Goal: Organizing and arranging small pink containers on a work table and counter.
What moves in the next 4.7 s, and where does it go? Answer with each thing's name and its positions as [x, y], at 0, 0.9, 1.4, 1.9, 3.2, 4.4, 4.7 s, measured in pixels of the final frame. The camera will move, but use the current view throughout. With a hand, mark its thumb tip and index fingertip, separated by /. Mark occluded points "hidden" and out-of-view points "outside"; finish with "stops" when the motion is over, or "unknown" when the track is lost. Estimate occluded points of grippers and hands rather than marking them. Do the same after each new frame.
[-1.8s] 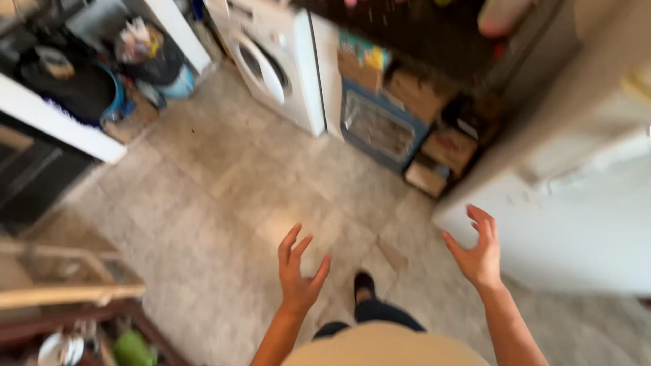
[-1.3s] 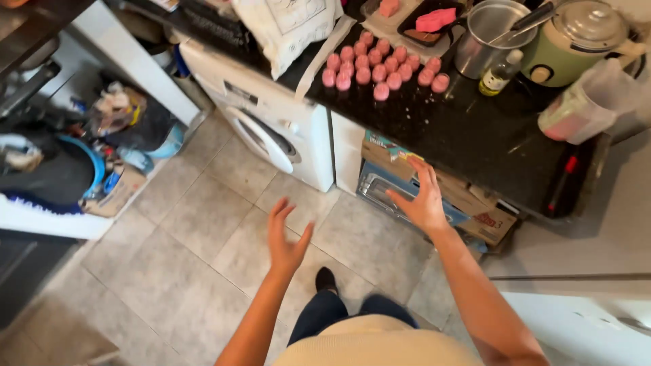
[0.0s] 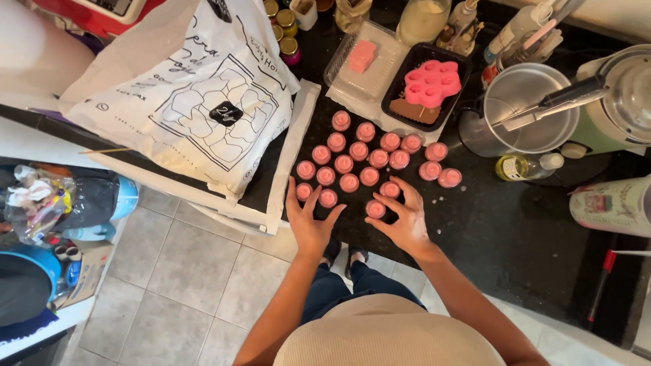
small pink candle jar: [303, 191] outside outside outside outside hidden hidden
small pink candle jar: [328, 198] outside outside outside outside hidden hidden
small pink candle jar: [390, 190] outside outside outside outside stops
small pink candle jar: [375, 209] outside outside outside outside stops
left hand: [344, 205]/[320, 188] outside outside outside outside outside outside
right hand: [365, 217]/[374, 193] outside outside outside outside outside outside

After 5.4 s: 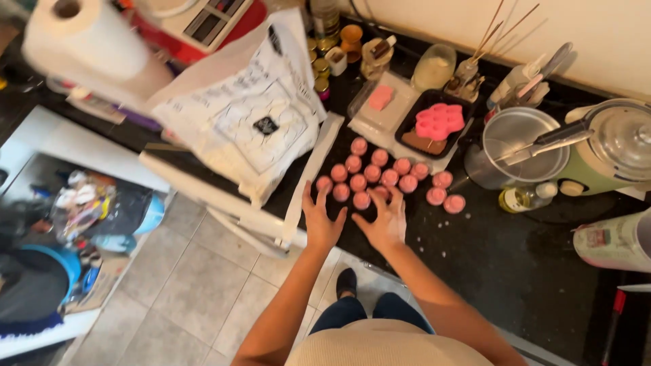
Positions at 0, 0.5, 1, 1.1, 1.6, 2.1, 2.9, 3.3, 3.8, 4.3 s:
small pink candle jar: [324, 184] [322, 182] [370, 204] [408, 226] outside outside outside outside outside hidden
small pink candle jar: [341, 192] [340, 193] [383, 227] [417, 255] outside outside outside outside outside hidden
small pink candle jar: [361, 200] [363, 203] [440, 263] [476, 313] outside outside outside outside outside hidden
small pink candle jar: [381, 193] [377, 193] [459, 257] [499, 312] outside hidden outside outside outside hidden
left hand: [344, 208]/[328, 184] [350, 202]/[335, 185] [391, 237]/[385, 216] [424, 267]/[424, 244] outside outside outside outside outside unknown
right hand: [354, 217]/[369, 191] [354, 211]/[365, 194] [420, 266]/[446, 252] [451, 311]/[483, 303] outside outside outside outside outside outside

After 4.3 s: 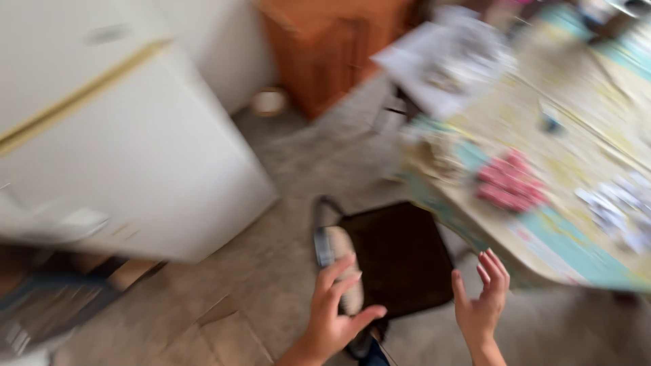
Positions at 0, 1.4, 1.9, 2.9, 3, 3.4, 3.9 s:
left hand: [381, 310]/[359, 277] outside outside outside outside outside outside
right hand: [458, 272]/[484, 256] outside outside outside outside outside outside

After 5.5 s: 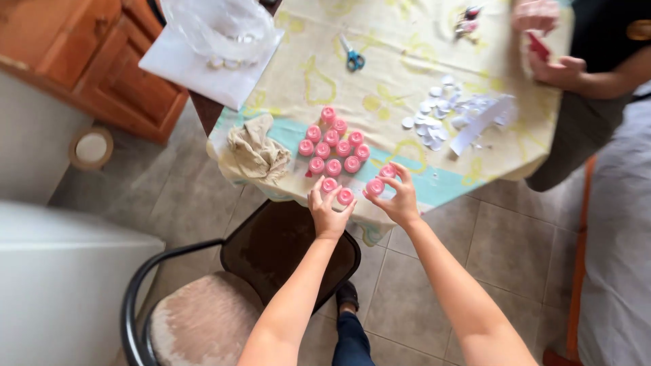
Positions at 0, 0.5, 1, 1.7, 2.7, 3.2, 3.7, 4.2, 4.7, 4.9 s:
small pink candle jar: [322, 149] [322, 149] [321, 144] [321, 102] hidden hidden hidden hidden hidden hidden
small pink candle jar: [334, 167] [334, 167] [332, 160] [331, 117] hidden hidden hidden hidden hidden hidden
small pink candle jar: [356, 138] [356, 138] [351, 131] [358, 87] hidden hidden hidden hidden hidden hidden
small pink candle jar: [343, 148] [343, 148] [341, 143] [336, 100] hidden hidden hidden hidden hidden hidden
small pink candle jar: [306, 147] [306, 147] [304, 144] [305, 105] hidden hidden hidden hidden hidden hidden
small pink candle jar: [316, 165] [316, 165] [310, 158] [315, 117] hidden hidden hidden hidden hidden hidden
small pink candle jar: [352, 164] [352, 164] [348, 158] [348, 113] hidden hidden hidden hidden hidden hidden
small pink candle jar: [362, 151] [362, 151] [356, 145] [352, 98] hidden hidden hidden hidden hidden hidden
small pink candle jar: [329, 185] [326, 175] [323, 170] [325, 129] hidden hidden hidden hidden hidden hidden
small pink candle jar: [345, 196] [343, 174] [340, 162] [340, 123] hidden hidden hidden hidden hidden hidden
small pink candle jar: [388, 173] [373, 160] [370, 150] [366, 104] hidden hidden hidden hidden hidden hidden
small pink candle jar: [374, 187] [362, 169] [362, 157] [361, 115] hidden hidden hidden hidden hidden hidden
small pink candle jar: [328, 115] [328, 115] [326, 111] [317, 79] hidden hidden hidden hidden hidden hidden
small pink candle jar: [313, 133] [313, 133] [311, 130] [312, 91] hidden hidden hidden hidden hidden hidden
small pink candle jar: [339, 126] [339, 126] [337, 122] [342, 88] hidden hidden hidden hidden hidden hidden
small pink candle jar: [332, 137] [332, 137] [329, 132] [327, 88] hidden hidden hidden hidden hidden hidden
left hand: [356, 202]/[342, 187] [352, 190]/[338, 172] [349, 185]/[292, 147] [350, 144]/[295, 101] outside outside outside outside outside outside
right hand: [366, 195]/[377, 177] [359, 188]/[363, 162] [349, 182]/[383, 146] [351, 139]/[381, 100] outside outside outside outside outside outside

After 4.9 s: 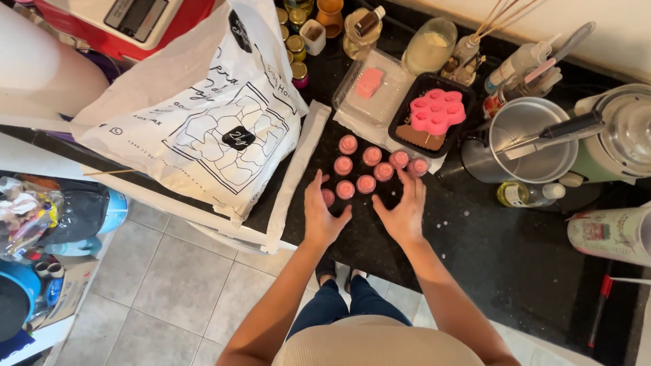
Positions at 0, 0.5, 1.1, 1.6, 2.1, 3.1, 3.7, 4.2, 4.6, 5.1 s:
small pink candle jar: [327, 197] [330, 200] [348, 215] [329, 230] outside outside outside outside outside outside
small pink candle jar: [345, 189] [345, 189] [346, 190] [321, 203] [554, 352] outside outside outside outside hidden
small pink candle jar: [366, 184] [366, 184] [367, 185] [378, 196] outside outside outside outside outside outside
small pink candle jar: [384, 172] [393, 181] [372, 209] [373, 220] outside outside outside outside outside outside
left hand: [349, 208]/[319, 171] [341, 212]/[327, 186] [356, 228]/[352, 205] [346, 239]/[337, 214] outside outside outside outside outside outside
right hand: [374, 198]/[398, 168] [389, 190]/[396, 174] [367, 219]/[366, 198] [367, 233]/[368, 207] outside outside outside outside outside outside

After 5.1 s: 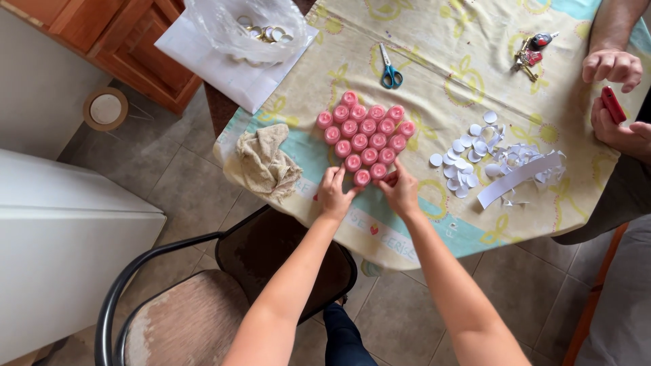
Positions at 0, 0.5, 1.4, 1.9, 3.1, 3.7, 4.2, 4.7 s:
left hand: [361, 189]/[345, 164] outside outside outside outside outside outside outside
right hand: [374, 182]/[393, 155] [325, 328]/[328, 308] outside outside outside outside outside outside

